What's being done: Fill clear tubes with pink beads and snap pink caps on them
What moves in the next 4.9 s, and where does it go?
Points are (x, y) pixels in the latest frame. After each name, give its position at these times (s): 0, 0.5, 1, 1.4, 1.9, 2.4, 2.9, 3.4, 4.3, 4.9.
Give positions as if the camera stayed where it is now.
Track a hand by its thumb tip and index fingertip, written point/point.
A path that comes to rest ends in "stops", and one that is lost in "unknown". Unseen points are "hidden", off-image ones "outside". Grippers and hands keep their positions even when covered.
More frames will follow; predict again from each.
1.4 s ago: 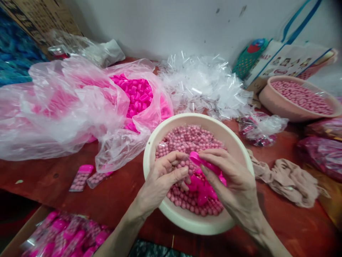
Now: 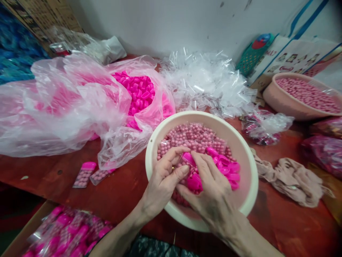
clear tube of pink beads: (183, 166) (183, 166) (181, 164) (180, 168) (180, 174) (120, 174) stops
pink flip cap: (189, 158) (188, 156) (186, 156) (184, 159) (184, 160) (128, 166) stops
clear tube of pink beads: hidden hidden hidden hidden hidden (166, 147) (166, 147) (166, 146) (190, 176) (189, 165)
pink flip cap: hidden hidden hidden hidden hidden (213, 151) (211, 152) (230, 144) (195, 166) (192, 156)
left hand: (190, 166)/(191, 151) (188, 163)/(187, 148) (188, 164)/(187, 146) (186, 166)/(187, 149) (184, 167)/(186, 151) (127, 171)/(125, 158) (167, 159)/(167, 150) (177, 163)/(178, 170) (190, 172)/(196, 148) (191, 162)/(188, 151)
right hand: (183, 177)/(191, 151) (193, 174)/(198, 151) (178, 184)/(183, 149) (176, 176)/(177, 156) (169, 183)/(174, 163) (215, 153)/(213, 150) (214, 159)/(214, 158) (227, 147)/(227, 143) (210, 168)/(208, 170) (187, 173)/(189, 160)

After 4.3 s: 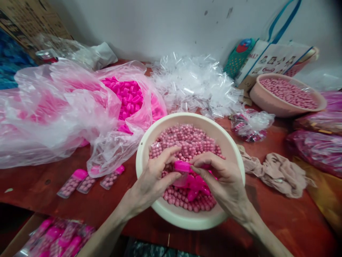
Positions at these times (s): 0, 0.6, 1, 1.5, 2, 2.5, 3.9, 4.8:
clear tube of pink beads: (179, 176) (177, 166) (181, 172) (183, 176) (183, 178) (184, 178) (181, 176) (177, 179)
pink flip cap: (182, 166) (179, 156) (182, 158) (188, 167) (189, 172) (190, 172) (186, 168) (181, 168)
left hand: (178, 172)/(183, 149) (178, 162)/(176, 152) (183, 169)/(184, 159) (183, 176)/(185, 165) (185, 178)/(188, 174) (190, 179)/(194, 171) (183, 171)/(186, 165) (181, 174)/(184, 162)
right hand: (196, 167)/(194, 169) (175, 173)/(177, 161) (192, 164)/(183, 153) (207, 181)/(192, 160) (205, 186)/(191, 165) (210, 185)/(196, 166) (204, 177)/(200, 159) (197, 179)/(188, 176)

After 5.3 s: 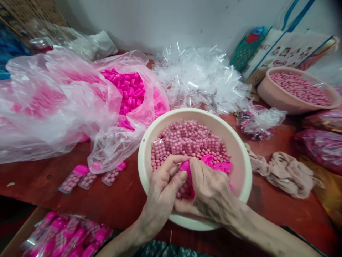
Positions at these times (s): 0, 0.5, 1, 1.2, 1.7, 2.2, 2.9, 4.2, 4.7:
clear tube of pink beads: (183, 181) (146, 178) (125, 178) (117, 179) stops
pink flip cap: (185, 168) (143, 163) (126, 166) stops
clear tube of pink beads: hidden hidden hidden (159, 147) (178, 146) (186, 156) (183, 170) (183, 174) (181, 171)
pink flip cap: hidden hidden (183, 182) (182, 179) (199, 163) (202, 159) (191, 164) (190, 168) (187, 165)
left hand: (187, 171)/(189, 162) (143, 169)/(133, 153) (128, 166)/(129, 155) (162, 153)/(167, 145) (177, 151)/(177, 156) (191, 158)/(190, 144) (191, 174)/(192, 162) (193, 174)/(190, 179) (190, 172)/(189, 177)
right hand: (186, 180)/(190, 182) (194, 177)/(198, 146) (203, 198)/(186, 180) (201, 195)/(183, 179) (201, 170)/(199, 165) (195, 168)/(192, 166) (215, 178)/(199, 161) (209, 183)/(189, 162) (203, 177)/(185, 159)

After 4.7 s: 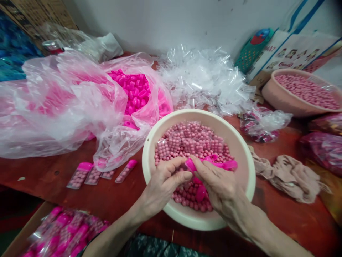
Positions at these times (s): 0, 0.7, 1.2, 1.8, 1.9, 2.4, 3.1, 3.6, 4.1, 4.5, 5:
clear tube of pink beads: (184, 171) (184, 169) (180, 171) (128, 170) (127, 171) hidden hidden (132, 173) stops
pink flip cap: (190, 165) (191, 163) (185, 161) (131, 158) (133, 160) (135, 161) stops
clear tube of pink beads: hidden hidden hidden hidden hidden hidden (192, 147) (195, 161) (196, 165) (194, 168) (192, 169)
pink flip cap: hidden hidden hidden hidden hidden (195, 169) (209, 161) (210, 170) (206, 157) (204, 159) (206, 151)
left hand: (194, 172)/(192, 177) (193, 168)/(197, 166) (188, 167)/(189, 156) (134, 165)/(126, 151) (135, 166)/(132, 155) (154, 154)/(159, 145) (191, 151)/(190, 151) (207, 168)/(200, 157) (204, 176)/(201, 167) (201, 176)/(199, 164) (196, 172)/(199, 174)
right hand: (207, 177)/(189, 159) (204, 165)/(198, 157) (176, 180)/(188, 175) (217, 157)/(215, 150) (214, 159)/(212, 156) (213, 182)/(196, 165) (207, 162)/(206, 165) (216, 156)/(216, 157) (220, 161)/(220, 161) (216, 164)/(216, 161) (218, 164)/(213, 154)

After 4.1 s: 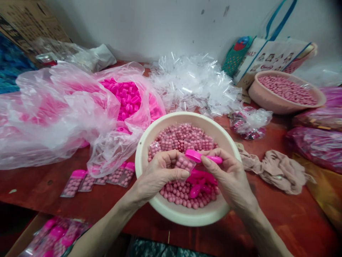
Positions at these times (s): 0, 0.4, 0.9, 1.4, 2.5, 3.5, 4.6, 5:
clear tube of pink beads: (185, 164) (183, 166) (182, 167) (187, 170) (176, 166) (170, 164) (168, 164) (168, 162)
pink flip cap: (193, 156) (192, 157) (194, 151) (190, 161) (185, 161) (179, 159) stops
left hand: (191, 173)/(189, 166) (189, 173)/(188, 163) (186, 171)/(189, 172) (191, 178)/(197, 167) (186, 171)/(188, 163) (181, 168)/(182, 154) (178, 164)/(178, 144) (177, 164)/(178, 144)
right hand: (206, 158)/(206, 159) (203, 162)/(203, 159) (205, 161)/(201, 153) (201, 168)/(195, 162) (197, 175)/(185, 162) (176, 177)/(181, 167) (171, 186)/(176, 148) (171, 176)/(175, 147)

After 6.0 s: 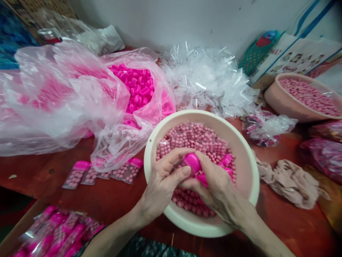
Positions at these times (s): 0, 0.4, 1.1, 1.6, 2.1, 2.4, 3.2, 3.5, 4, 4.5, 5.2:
capped tube of pink beads: (76, 175) (76, 175) (76, 175) (53, 179) (54, 182) stops
capped tube of pink beads: (91, 173) (91, 173) (91, 173) (71, 171) stops
clear tube of pink beads: (105, 173) (105, 173) (105, 173) (84, 166) stops
clear tube of pink beads: (184, 171) (188, 181) (127, 177) (119, 171) (126, 180) stops
pink flip cap: (192, 163) (191, 167) (135, 168) (126, 163) hidden hidden (139, 172) stops
clear tube of pink beads: (164, 148) (164, 148) (164, 148) (164, 148) (164, 148) (164, 148) (176, 158) (183, 159) (188, 165) (195, 178) (193, 179)
pink flip cap: hidden hidden hidden (208, 178) (212, 174) (217, 173) (219, 184) (217, 174) (215, 163) (205, 169) (203, 175)
left hand: (192, 166)/(195, 152) (195, 170)/(200, 161) (136, 174)/(135, 163) (128, 172)/(129, 160) (163, 154)/(162, 143) (164, 152)/(166, 145) (174, 163)/(178, 166) (180, 163)/(184, 165) (197, 173)/(195, 166) (208, 192)/(207, 184) (205, 187)/(198, 189)
right hand: (188, 178)/(187, 163) (175, 186)/(195, 180) (216, 165)/(214, 162) (223, 201)/(206, 184) (219, 205)/(202, 190) (216, 172)/(217, 173) (221, 169)/(220, 161) (212, 176)/(216, 173) (227, 168)/(229, 167) (219, 173)/(221, 167) (218, 184)/(214, 187)

